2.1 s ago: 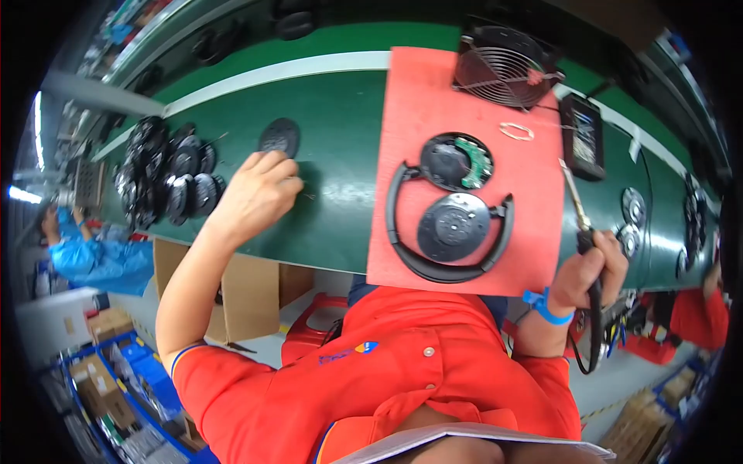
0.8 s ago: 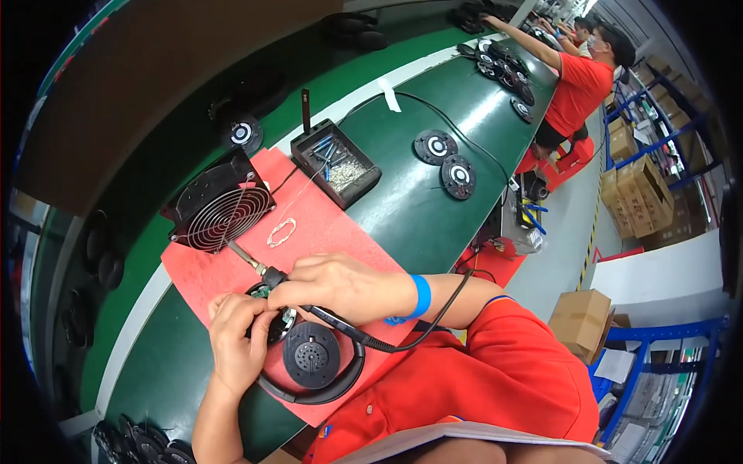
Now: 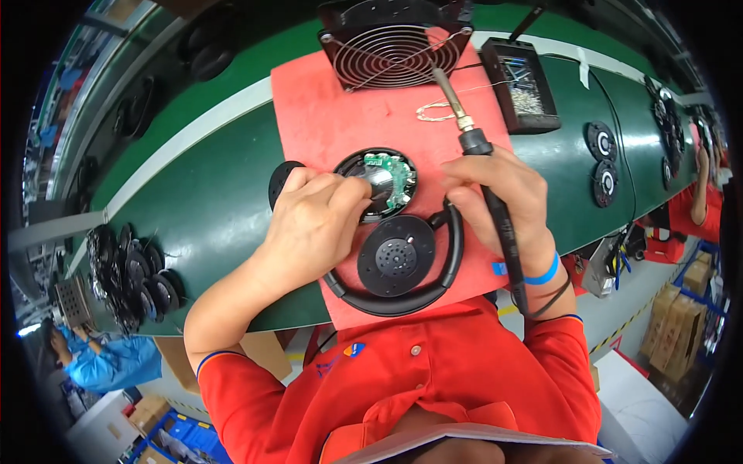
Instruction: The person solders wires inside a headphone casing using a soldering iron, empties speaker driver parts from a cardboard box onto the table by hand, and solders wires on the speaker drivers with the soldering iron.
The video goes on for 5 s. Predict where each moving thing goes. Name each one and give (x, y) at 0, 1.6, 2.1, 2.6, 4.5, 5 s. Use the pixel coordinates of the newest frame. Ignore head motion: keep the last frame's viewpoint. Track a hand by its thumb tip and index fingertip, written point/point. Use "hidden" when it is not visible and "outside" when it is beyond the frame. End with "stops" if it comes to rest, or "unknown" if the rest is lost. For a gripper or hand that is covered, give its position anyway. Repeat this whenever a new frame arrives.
soldering iron: (481, 157) (460, 235) (460, 235) (463, 234) (470, 230) (470, 235)
right hand: (448, 190)/(450, 170) (435, 226)/(443, 214) (434, 227)/(442, 212) (441, 227)/(450, 212) (448, 223)/(460, 205) (449, 224)/(453, 211)

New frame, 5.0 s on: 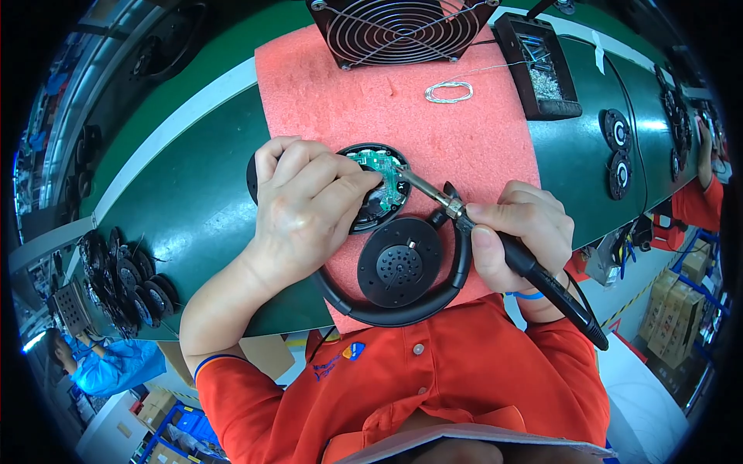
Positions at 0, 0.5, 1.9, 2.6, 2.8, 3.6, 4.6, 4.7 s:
soldering iron: (493, 238) (492, 237) (477, 245) (485, 243) stops
right hand: (469, 224)/(475, 210) (468, 223)/(472, 210) (449, 231)/(454, 217) unknown

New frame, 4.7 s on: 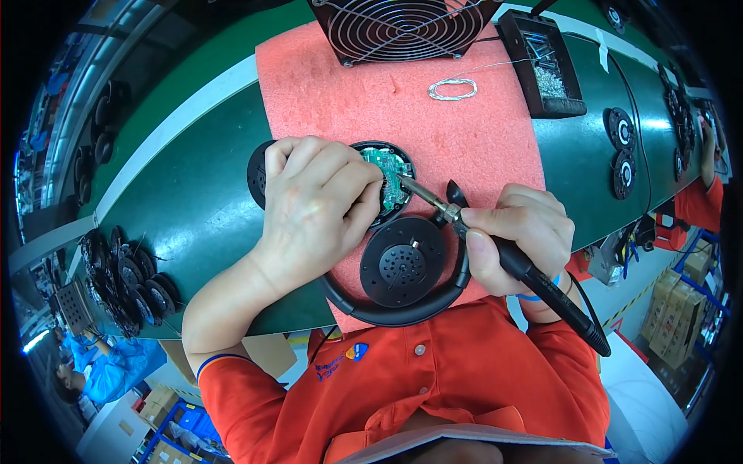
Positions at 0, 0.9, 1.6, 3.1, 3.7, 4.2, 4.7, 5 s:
soldering iron: (492, 244) (485, 247) (495, 224) (518, 228) (510, 214) (561, 206) (586, 213) (572, 204)
black headphones with open earcup: (391, 234) (390, 234) (389, 228) (203, 10) stops
black headphones with open earcup: (106, 124) (106, 124) (106, 124) (128, 100) (132, 91) (109, 105) (401, 200) (406, 191)
left hand: (364, 187)/(369, 178) (365, 189)/(370, 181) (364, 183)/(368, 174) (129, 121)/(129, 104) (130, 121)/(127, 108) (101, 119)/(102, 114) (342, 197)/(319, 155) (147, 229)/(145, 213)
right hand: (466, 229)/(471, 214) (454, 230)/(459, 219) (468, 216)/(476, 201) (482, 202)/(491, 192) (491, 196)/(496, 188) (571, 205)/(561, 183) (602, 222)/(598, 196) (587, 214)/(583, 186)

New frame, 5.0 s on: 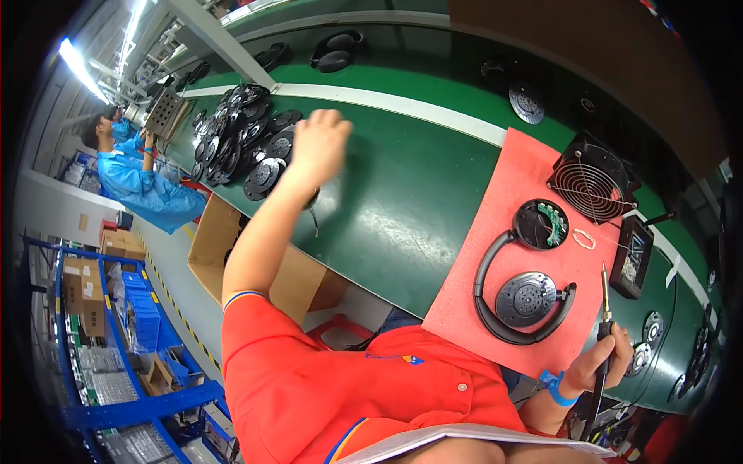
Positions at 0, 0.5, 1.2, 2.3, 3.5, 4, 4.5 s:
soldering iron: (605, 334) (587, 315) (585, 298) (565, 274) (572, 326) stops
black headphones with open earcup: (526, 273) (526, 273) (510, 307) stops
round black speaker driver: hidden (411, 176) (487, 202) stops
left hand: (337, 139)/(347, 130) (439, 148)/(437, 142) (529, 262)/(532, 253) (522, 278)/(526, 276) (515, 260)/(519, 252) unknown
right hand: (611, 342)/(616, 327) (564, 317)/(591, 299) (555, 306)/(573, 295) (543, 286)/(551, 271) (566, 311)/(570, 306) stops

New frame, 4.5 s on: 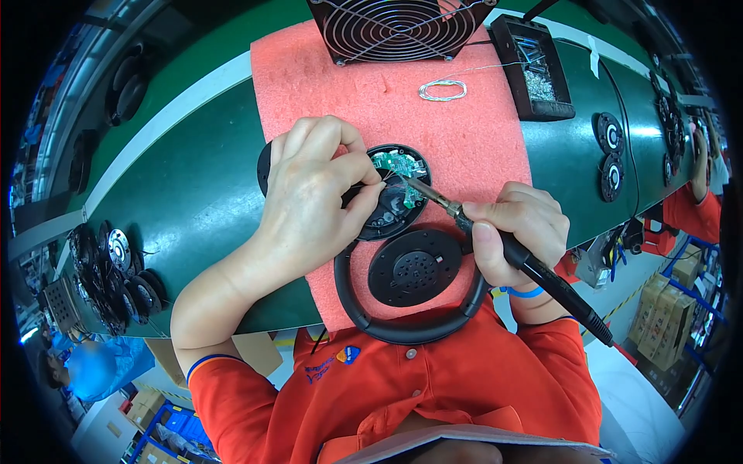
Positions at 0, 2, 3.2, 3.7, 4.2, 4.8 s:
right hand: (474, 222)/(478, 210) (475, 222)/(480, 218) (487, 221)/(490, 213) (492, 218)/(497, 210) stops

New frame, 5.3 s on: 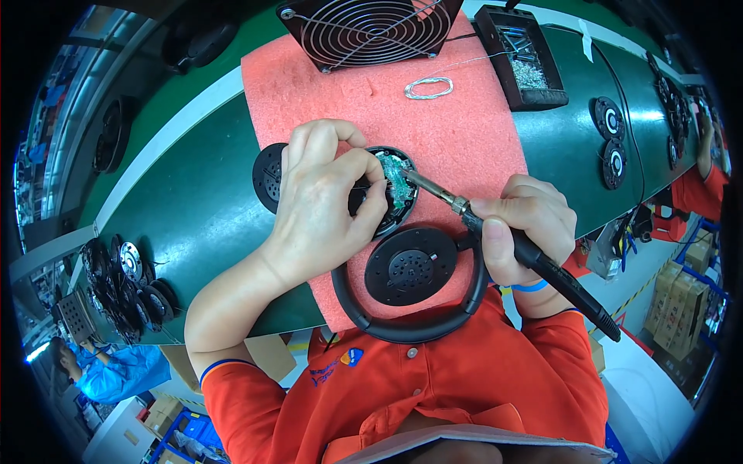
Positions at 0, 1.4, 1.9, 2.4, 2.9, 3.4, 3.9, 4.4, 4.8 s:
soldering iron: (499, 234) (496, 236) (500, 235) (498, 237) (490, 246) (489, 247) (503, 238) (529, 207) (528, 220)
black headphones with open earcup: (404, 244) (403, 243) (404, 243) (404, 244) (403, 243) (403, 242) (404, 245) (400, 241) (306, 217)
round black speaker driver: (273, 176) (273, 176) (273, 176) (273, 176) (273, 176) (273, 176) (273, 176) (246, 172) (220, 250)
left hand: (368, 187)/(366, 179) (371, 182)/(366, 177) (369, 187)/(372, 179) (376, 190)/(377, 180) (376, 187)/(378, 175) (379, 186)/(374, 182) (378, 189)/(375, 185) (365, 167)/(355, 143) (218, 166)/(225, 147)
right hand: (479, 213)/(481, 207) (473, 219)/(478, 207) (477, 219)/(482, 206) (476, 221)/(481, 211) (463, 226)/(470, 220) (461, 225)/(468, 222) (482, 219)/(485, 212) (529, 199)/(526, 178) (532, 206)/(523, 193)

